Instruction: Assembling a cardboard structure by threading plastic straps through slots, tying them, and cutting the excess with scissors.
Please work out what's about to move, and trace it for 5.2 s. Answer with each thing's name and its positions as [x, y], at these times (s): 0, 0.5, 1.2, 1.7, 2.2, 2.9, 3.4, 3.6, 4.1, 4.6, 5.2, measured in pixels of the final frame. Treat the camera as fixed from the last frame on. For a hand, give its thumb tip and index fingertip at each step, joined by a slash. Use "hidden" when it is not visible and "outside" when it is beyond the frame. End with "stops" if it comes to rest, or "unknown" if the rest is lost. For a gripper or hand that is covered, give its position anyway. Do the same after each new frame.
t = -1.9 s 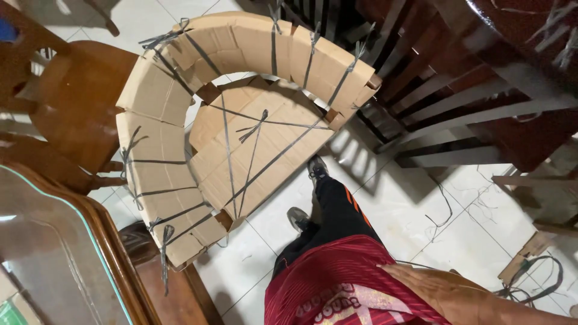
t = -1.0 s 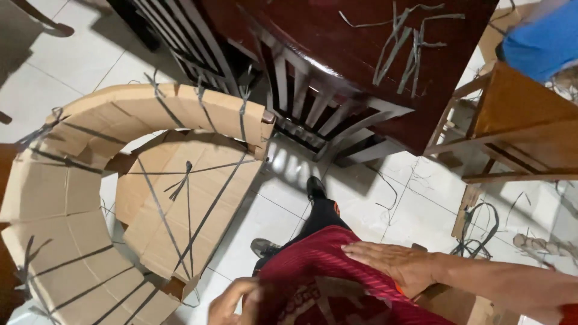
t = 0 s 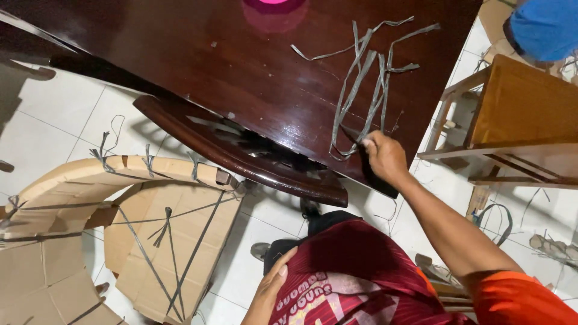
grey plastic strap: [352, 90] [352, 90] [350, 90] [377, 61] [286, 158] outside outside outside outside [59, 318] [61, 234]
long grey plastic strap: [385, 95] [424, 20] [320, 111] [320, 111] [320, 111] [320, 111] [320, 111] hidden hidden hidden hidden
left hand: [284, 265]/[297, 248] [296, 272]/[301, 271] [296, 268]/[296, 275] [299, 260]/[300, 269] [292, 252]/[300, 256] outside outside outside outside outside [14, 265]/[41, 261]
right hand: [367, 140]/[366, 143] [442, 42]/[427, 49] [336, 151]/[347, 144] [428, 49]/[424, 40] unknown

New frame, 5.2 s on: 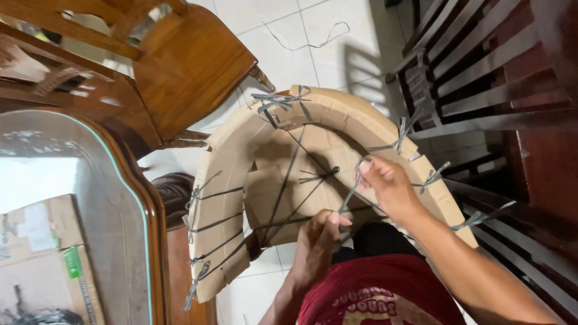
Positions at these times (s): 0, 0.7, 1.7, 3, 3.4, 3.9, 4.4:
grey plastic strap: [350, 194] [348, 184] [350, 146] [357, 106] [345, 114] [364, 96] [355, 102]
left hand: [336, 216]/[349, 228] [327, 203]/[329, 206] [350, 137]/[352, 141] [332, 152]/[329, 159] [329, 143]/[321, 153] [356, 95]/[347, 106] [351, 120]/[353, 118]
right hand: [362, 167]/[359, 174] [371, 170]/[367, 177] [435, 132]/[423, 134] [374, 73]/[368, 82] [370, 54]/[373, 73] [357, 104]/[356, 121] [359, 102]/[357, 117]

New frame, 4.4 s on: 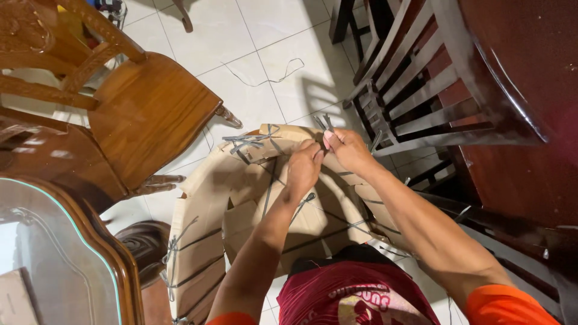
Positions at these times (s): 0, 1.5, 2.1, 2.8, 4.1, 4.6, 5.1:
grey plastic strap: [323, 135] [313, 133] [309, 135] [315, 141] [324, 143] [322, 146] [319, 144]
left hand: [322, 152]/[323, 149] [311, 127]/[315, 138] [306, 129]/[311, 137] [309, 146]/[303, 135] [323, 171]/[318, 177] [312, 172]/[314, 178] [314, 143]/[314, 156]
right hand: [327, 135]/[327, 149] [328, 140]/[330, 139] [327, 145]/[321, 133] [327, 144]/[325, 146] [330, 124]/[333, 125] [331, 112]/[333, 118] [327, 112]/[323, 116]

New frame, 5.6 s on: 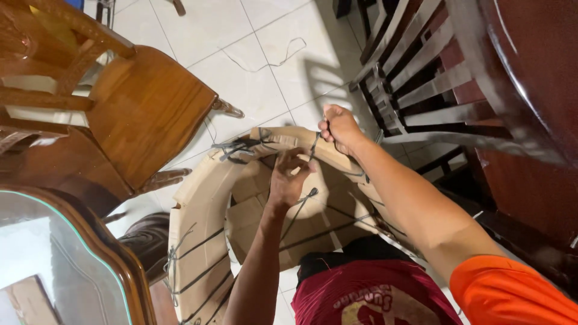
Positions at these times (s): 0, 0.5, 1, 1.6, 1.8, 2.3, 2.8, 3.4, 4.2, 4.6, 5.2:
grey plastic strap: [314, 144] [323, 132] [320, 127] [309, 130] [314, 128] [319, 124] [318, 128] [311, 126] [310, 132] [313, 136] [314, 138]
left hand: [314, 160]/[313, 164] [317, 137]/[318, 128] [327, 137]/[326, 134] [305, 130]/[302, 124] [310, 137]/[295, 122] [311, 133]/[305, 124] [318, 130]/[316, 137] [312, 127]/[316, 131] [313, 141]/[297, 110] [313, 143]/[312, 118] [312, 141]/[311, 139]
right hand: [328, 105]/[324, 113] [344, 109]/[336, 116] [325, 111]/[313, 122] [312, 136]/[311, 136] [315, 133]/[314, 134] [318, 130]/[321, 130] [320, 127]/[323, 129] [314, 138]/[314, 132] [318, 136]/[314, 136] [317, 142]/[317, 142] [318, 138]/[324, 144]

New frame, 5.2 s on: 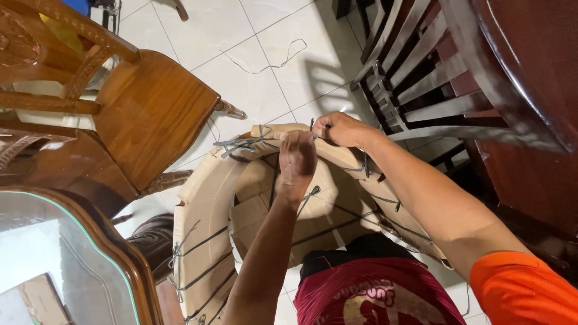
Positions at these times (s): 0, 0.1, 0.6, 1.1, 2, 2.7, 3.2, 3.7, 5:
grey plastic strap: [312, 134] [312, 134] [314, 133] [314, 135] [311, 132] [312, 134] [314, 132] [315, 139] [324, 127]
left hand: [311, 136]/[310, 134] [314, 138]/[311, 134] [316, 139]/[312, 139] [314, 138]/[311, 138] [313, 141]/[311, 145] [312, 146]/[309, 149] [315, 141]/[310, 144] [316, 153]/[311, 155] [274, 291]/[274, 286]
right hand: [317, 133]/[322, 139] [317, 133]/[320, 139] [318, 133]/[317, 137] [317, 132]/[317, 136] [312, 129]/[315, 124] [316, 125]/[318, 121] [316, 125]/[317, 122] [318, 125]/[320, 125] [362, 275]/[362, 263]

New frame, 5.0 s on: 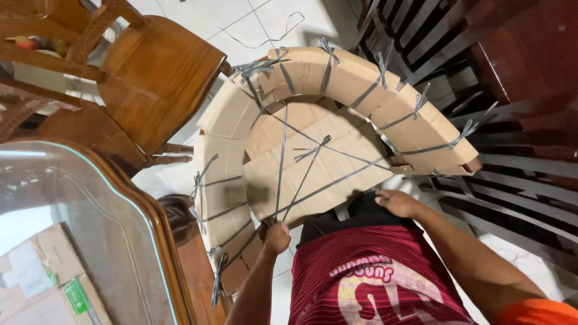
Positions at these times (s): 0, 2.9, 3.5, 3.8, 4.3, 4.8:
grey plastic strap: hidden outside outside outside outside [402, 302]
left hand: [289, 235]/[289, 232] outside outside outside outside [324, 295]/[345, 308]
right hand: [378, 200]/[377, 193] outside outside outside outside [488, 286]/[482, 287]

